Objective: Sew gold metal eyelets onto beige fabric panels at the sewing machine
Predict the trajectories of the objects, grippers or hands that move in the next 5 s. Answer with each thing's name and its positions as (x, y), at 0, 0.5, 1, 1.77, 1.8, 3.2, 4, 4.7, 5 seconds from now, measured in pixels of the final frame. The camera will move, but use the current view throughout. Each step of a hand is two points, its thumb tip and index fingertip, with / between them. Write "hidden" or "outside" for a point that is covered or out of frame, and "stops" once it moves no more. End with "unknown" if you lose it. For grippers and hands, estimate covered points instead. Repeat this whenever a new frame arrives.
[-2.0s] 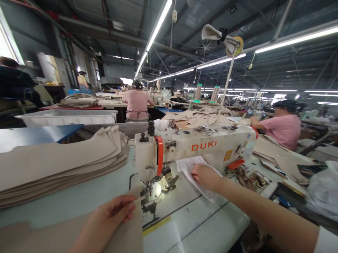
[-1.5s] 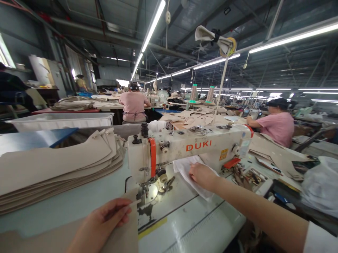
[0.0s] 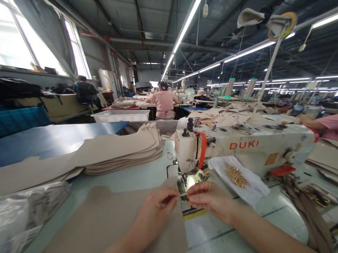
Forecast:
small gold metal eyelet: (187, 195) (186, 196) (183, 194) (183, 200) (182, 200) (183, 195) (181, 198) stops
small beige fabric loop strip: (181, 195) (182, 198) (180, 197) (181, 202) (180, 202) (178, 195) (180, 199) stops
left hand: (176, 198)/(180, 202) (179, 202)/(186, 204) (181, 198)/(185, 199) (185, 204)/(184, 207) (185, 203)/(184, 206) (181, 192)/(180, 195) (177, 204)/(176, 205) (179, 201)/(177, 199) (177, 201)/(177, 201)
right hand: (189, 200)/(189, 194) (186, 200)/(186, 195) (183, 198)/(184, 196) (184, 200)/(187, 198) (183, 200)/(187, 198) (182, 195)/(184, 195) (186, 202)/(185, 205) (186, 200)/(185, 203) (186, 200)/(184, 199)

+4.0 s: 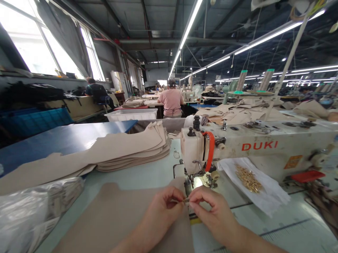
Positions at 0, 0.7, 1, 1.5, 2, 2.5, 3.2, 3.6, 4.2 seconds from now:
beige fabric panel: (127, 218) (127, 218) (127, 218) (129, 219) (128, 243) (130, 248) (134, 243) (136, 242) (137, 238)
left hand: (182, 206)/(182, 207) (185, 203)/(182, 201) (183, 203)/(183, 203) (176, 195)/(178, 188) (178, 208)/(181, 200) (183, 203)/(186, 209) (183, 203)/(186, 211) (183, 201)/(186, 210) (184, 201)/(187, 208)
right hand: (192, 205)/(191, 208) (192, 203)/(191, 206) (191, 203)/(190, 202) (196, 204)/(194, 205) (187, 199)/(187, 202) (187, 201)/(190, 203) (195, 207)/(192, 210) (197, 212)/(193, 210) (199, 231)/(198, 231)

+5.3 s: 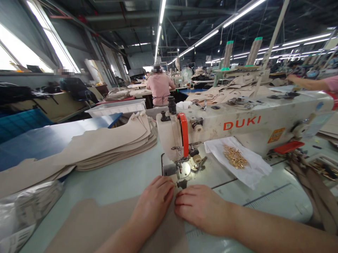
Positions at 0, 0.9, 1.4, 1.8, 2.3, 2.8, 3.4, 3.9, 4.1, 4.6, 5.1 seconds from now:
beige fabric panel: (119, 226) (121, 226) (121, 225) (118, 226) (113, 234) (118, 225) (133, 203) (134, 201) (133, 204) (130, 210) (132, 200)
left hand: (174, 187)/(176, 193) (174, 187)/(176, 193) (174, 187)/(176, 192) (175, 188)/(176, 193) (171, 193)/(179, 193) (176, 188)/(182, 187) (179, 174)/(184, 174) (179, 173)/(183, 173) (179, 174)/(183, 173) (178, 179)/(181, 172) (178, 177)/(181, 172)
right hand: (179, 217)/(178, 216) (179, 216)/(178, 215) (179, 216)/(177, 213) (179, 211)/(177, 207) (179, 206)/(177, 202) (182, 198)/(182, 196) (186, 185)/(183, 183) (185, 184)/(183, 182) (185, 184)/(182, 182) (185, 188)/(186, 188) (185, 187)/(186, 186)

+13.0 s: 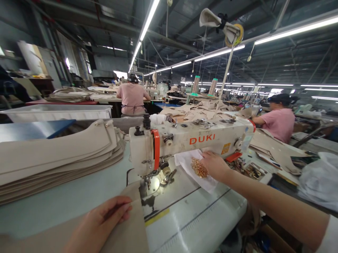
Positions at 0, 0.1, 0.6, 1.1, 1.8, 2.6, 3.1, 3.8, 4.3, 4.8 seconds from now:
beige fabric panel: (79, 238) (78, 240) (72, 244) outside stops
small gold metal eyelet: hidden hidden hidden (163, 204) (139, 210) (135, 204) (134, 206) (132, 214) (129, 219) (129, 216)
small beige fabric loop strip: (132, 203) (133, 203) (132, 203) (136, 214) (134, 212) (129, 207) (130, 209) (126, 217) (124, 223) (126, 218)
left hand: (129, 206)/(131, 206) (130, 206)/(131, 207) (131, 206)/(132, 209) (129, 218)/(135, 221) (123, 218)/(131, 220) (118, 217)/(124, 221) (122, 217)/(126, 222) (127, 210)/(126, 206) (132, 219)/(128, 221) (126, 223)/(123, 224)
right hand: (206, 164)/(204, 166) (205, 163)/(204, 166) (204, 162)/(202, 165) (164, 208)/(165, 204) (142, 218)/(136, 216) (135, 208)/(130, 206) (133, 209)/(129, 207) (129, 216)/(135, 213) (125, 221)/(132, 217) (137, 220)/(134, 225)

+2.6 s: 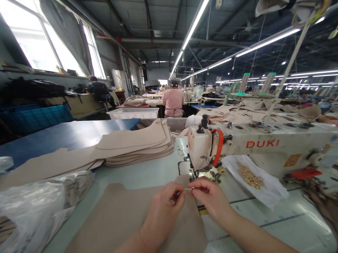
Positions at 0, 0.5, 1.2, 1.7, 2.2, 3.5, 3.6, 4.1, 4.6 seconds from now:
beige fabric panel: (135, 218) (135, 218) (135, 218) (135, 218) (135, 218) (135, 218) (135, 218) (137, 225) (138, 230)
small gold metal eyelet: (192, 188) (191, 189) (191, 195) (190, 198) (189, 196) (190, 198) (192, 197) (193, 190) (194, 192)
small beige fabric loop strip: (187, 189) (188, 190) (187, 196) (186, 199) (187, 196) (188, 198) (189, 198) (191, 191) (192, 194)
left hand: (180, 193)/(184, 198) (184, 195)/(187, 200) (189, 190)/(186, 187) (193, 199)/(188, 200) (187, 200)/(184, 201) (187, 200)/(184, 198) (185, 198)/(184, 195) (181, 205)/(186, 190) (189, 197)/(192, 203)
right hand: (192, 192)/(188, 188) (191, 192)/(187, 189) (190, 195)/(192, 196) (189, 198)/(191, 198) (196, 202)/(195, 205) (194, 200)/(193, 204) (195, 200)/(194, 202) (191, 193)/(194, 195) (189, 195)/(196, 198)

